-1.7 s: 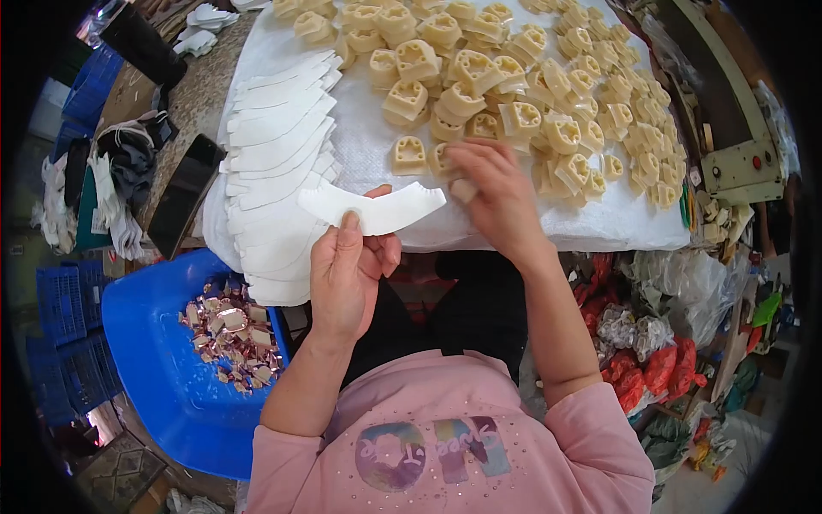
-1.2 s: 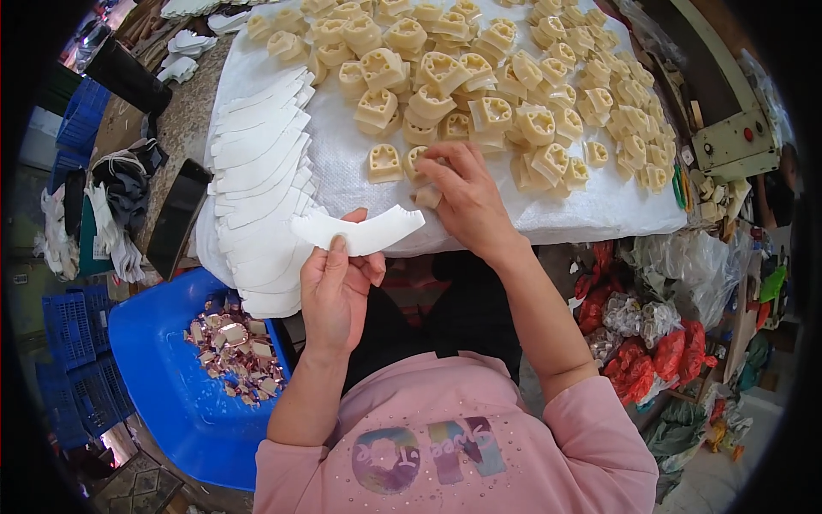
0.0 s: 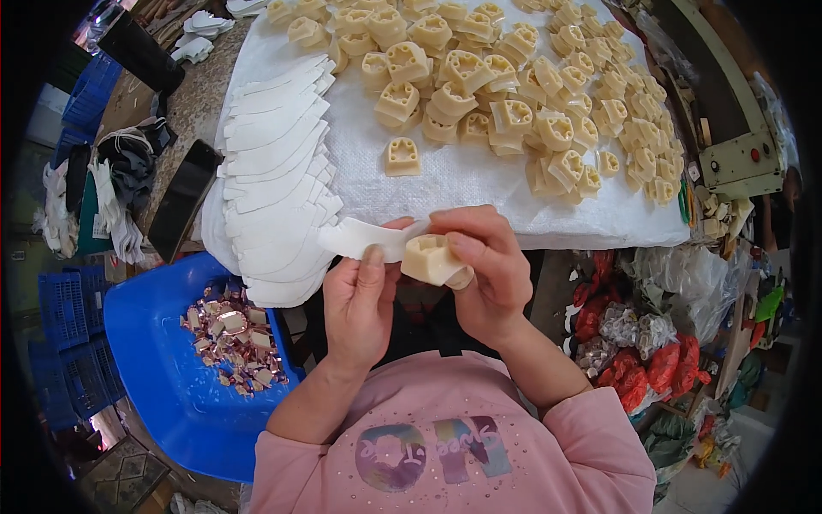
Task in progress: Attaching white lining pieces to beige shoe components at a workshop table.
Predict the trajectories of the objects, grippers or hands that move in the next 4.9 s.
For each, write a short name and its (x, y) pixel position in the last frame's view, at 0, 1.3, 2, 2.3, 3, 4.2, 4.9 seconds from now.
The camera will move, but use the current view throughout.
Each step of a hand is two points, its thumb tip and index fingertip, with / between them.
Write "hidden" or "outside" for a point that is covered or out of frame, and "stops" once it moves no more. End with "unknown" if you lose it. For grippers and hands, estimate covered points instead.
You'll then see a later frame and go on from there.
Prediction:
white curved lining strip with metallic pink face: (379, 240) (412, 254) (423, 277) (435, 273) (448, 265) (445, 261) (435, 266)
beige plastic shoe heel: (430, 260) (424, 248) (433, 287) (439, 274) (439, 290) (450, 273) (443, 277)
left hand: (370, 248)/(397, 220) (392, 266)/(396, 245) (428, 275)/(417, 267) (431, 281)/(423, 277) (427, 304)/(428, 299) (433, 287)/(427, 284) (435, 271)/(428, 260)
right hand: (432, 260)/(450, 239) (437, 275)/(437, 275) (437, 293)/(435, 283) (437, 285)/(440, 266) (485, 260)/(463, 241) (440, 256)/(429, 230) (442, 265)/(444, 252)

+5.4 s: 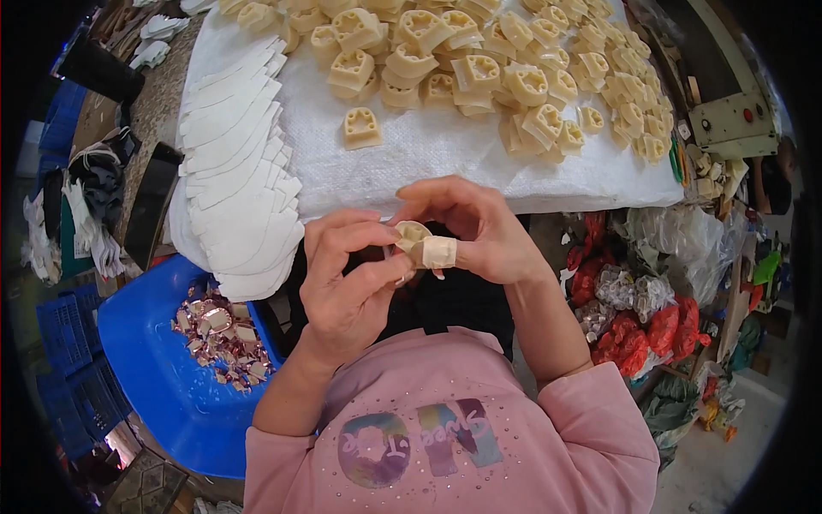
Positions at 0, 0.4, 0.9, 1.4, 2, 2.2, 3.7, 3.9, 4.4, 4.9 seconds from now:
white curved lining strip with metallic pink face: (406, 239) (394, 247) (413, 282) (384, 243) (374, 236) (377, 224) (392, 238) (384, 226) (376, 222) (200, 277)
beige plastic shoe heel: (411, 240) (399, 249) (415, 274) (386, 252) (378, 235) (380, 230) (393, 243) (384, 231) (374, 227) (202, 280)
left hand: (409, 263)/(404, 259) (385, 241)/(400, 196) (380, 271)/(375, 184) (362, 236)/(359, 190) (309, 250)/(369, 172) (429, 282)/(358, 178) (416, 234)/(374, 225) (408, 235)/(369, 212) (380, 245)/(370, 234) (205, 285)/(197, 280)
right hand: (421, 253)/(402, 200) (401, 268)/(393, 219) (392, 239)/(395, 248) (399, 252)/(370, 220) (418, 220)/(403, 174) (380, 249)/(396, 226) (408, 220)/(388, 201) (411, 214)/(387, 200) (372, 248)/(383, 221) (326, 201)/(311, 183)

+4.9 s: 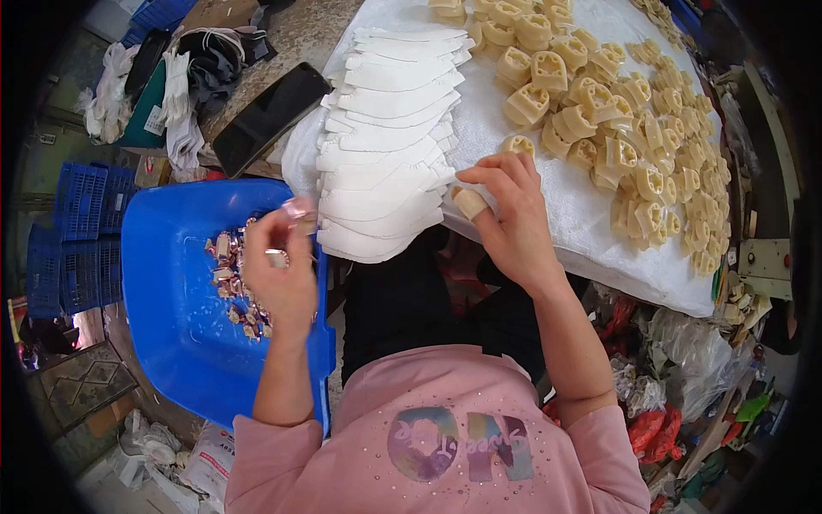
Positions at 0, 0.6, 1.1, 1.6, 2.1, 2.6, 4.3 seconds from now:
beige plastic shoe heel: (518, 148) (518, 148) (518, 148) (518, 148) (518, 148) (531, 151) (526, 248)
white curved lining strip with metallic pink face: (385, 212) (385, 212) (397, 192) (467, 184) (484, 210) (483, 202) (529, 227)
left hand: (299, 222)/(291, 213) (378, 221)/(373, 166) (383, 223)/(376, 154) (378, 221)/(369, 151) (456, 212)/(476, 195) (448, 210)/(468, 181) (489, 238)/(503, 215)
right hand: (468, 201)/(465, 179) (439, 184)/(435, 171) (449, 182)/(437, 164) (526, 223)/(544, 188) (539, 225)/(534, 206) (536, 172)/(533, 149) (528, 256)/(548, 245)

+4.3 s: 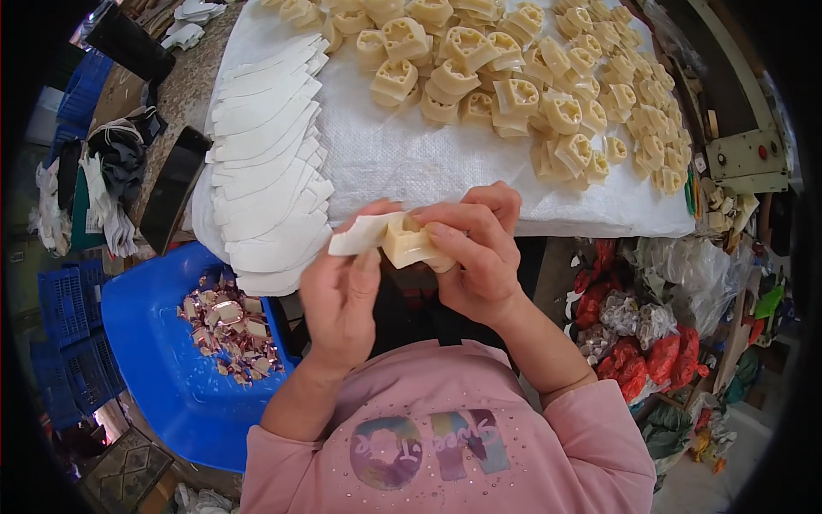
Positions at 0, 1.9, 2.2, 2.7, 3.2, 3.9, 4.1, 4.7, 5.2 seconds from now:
beige plastic shoe heel: (410, 242) (378, 248) (425, 284) (417, 258) (423, 276) (427, 263) (435, 273) (449, 263) (445, 256)
white curved lining strip with metallic pink face: (370, 231) (399, 218) (439, 258) (415, 252) (426, 286) (424, 258) (429, 254) (441, 250) (433, 255)
left hand: (364, 246)/(383, 213) (376, 266)/(370, 267) (421, 294)/(417, 294) (406, 267)/(411, 263) (420, 280)/(411, 287) (411, 248)/(403, 242) (425, 254)/(417, 247) (431, 254)/(424, 253) (436, 281)/(439, 276)
right hand: (427, 244)/(431, 231) (431, 268)/(431, 246) (475, 251)/(453, 241) (438, 259)/(421, 237) (418, 271)/(412, 237) (439, 253)/(432, 243) (440, 260)/(439, 245) (444, 258)/(445, 241) (447, 263)/(434, 213)

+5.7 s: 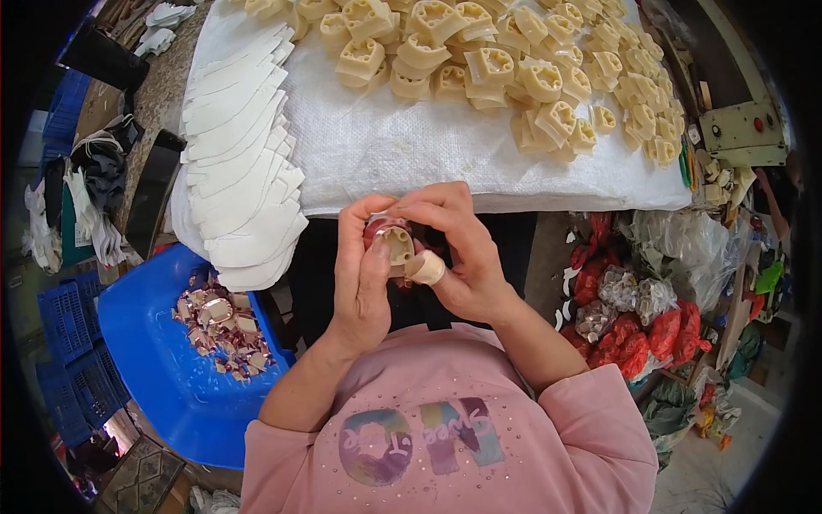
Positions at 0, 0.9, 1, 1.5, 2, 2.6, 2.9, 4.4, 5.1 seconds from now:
beige plastic shoe heel: (396, 247) (388, 244) (383, 234) (382, 233) (401, 239) (409, 247) (397, 238) hidden hidden
white curved lining strip with metallic pink face: (387, 236) (386, 230) (376, 228) (374, 230) (396, 239) (408, 245) (398, 232) hidden hidden
left hand: (380, 244)/(386, 196) (365, 227)/(363, 180) (374, 228)/(371, 183) (367, 249)/(342, 170) (407, 261)/(394, 208) (425, 249)/(393, 222) (415, 234)/(377, 215) (203, 292)/(184, 274) (216, 253)/(208, 228)
right hand: (402, 251)/(398, 215) (399, 244)/(370, 208) (403, 245)/(372, 210) (389, 232)/(402, 200) (418, 197)/(411, 210) (426, 218)/(412, 228) (419, 208)/(399, 210) (298, 244)/(278, 230) (250, 256)/(236, 250)

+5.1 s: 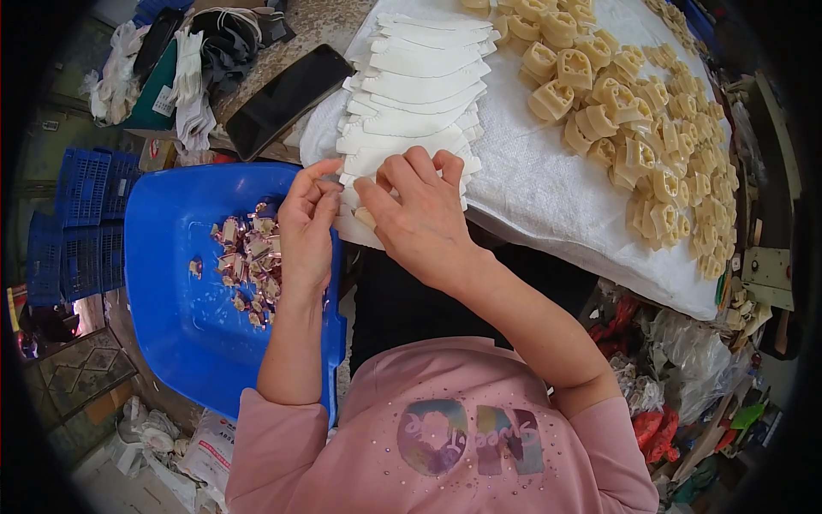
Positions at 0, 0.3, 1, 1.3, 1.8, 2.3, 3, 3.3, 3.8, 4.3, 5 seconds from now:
white curved lining strip with metallic pink face: (357, 206) (354, 197) (442, 196) (572, 238) (515, 223) (502, 216) (550, 179) (568, 194) (527, 177) (534, 219) (524, 223)
beige plastic shoe heel: hidden hidden hidden hidden (673, 219) (650, 223) (605, 164) (621, 179) (635, 228) (583, 259) (568, 247)
clump of beige plastic shoe heels: hidden hidden hidden hidden (660, 220) (638, 231) (589, 179) (598, 170) stops
left hand: (336, 190)/(339, 162) (340, 191)/(339, 163) (353, 187)/(348, 163) (355, 190)/(343, 157) (522, 223)/(526, 214) (504, 210)/(515, 214) (535, 170)/(552, 152) (575, 200)/(578, 180) (526, 169)/(542, 163) (531, 229)/(558, 219) (526, 235)/(542, 218)
right hand: (383, 211)/(372, 198) (365, 200)/(366, 189) (493, 204)/(505, 194) (592, 219)/(611, 210) (625, 238)/(655, 225) (622, 238)/(643, 237) (594, 195)/(599, 164) (614, 195)/(624, 179) (620, 239)/(637, 212) (562, 256)/(593, 247) (549, 249)/(575, 235)

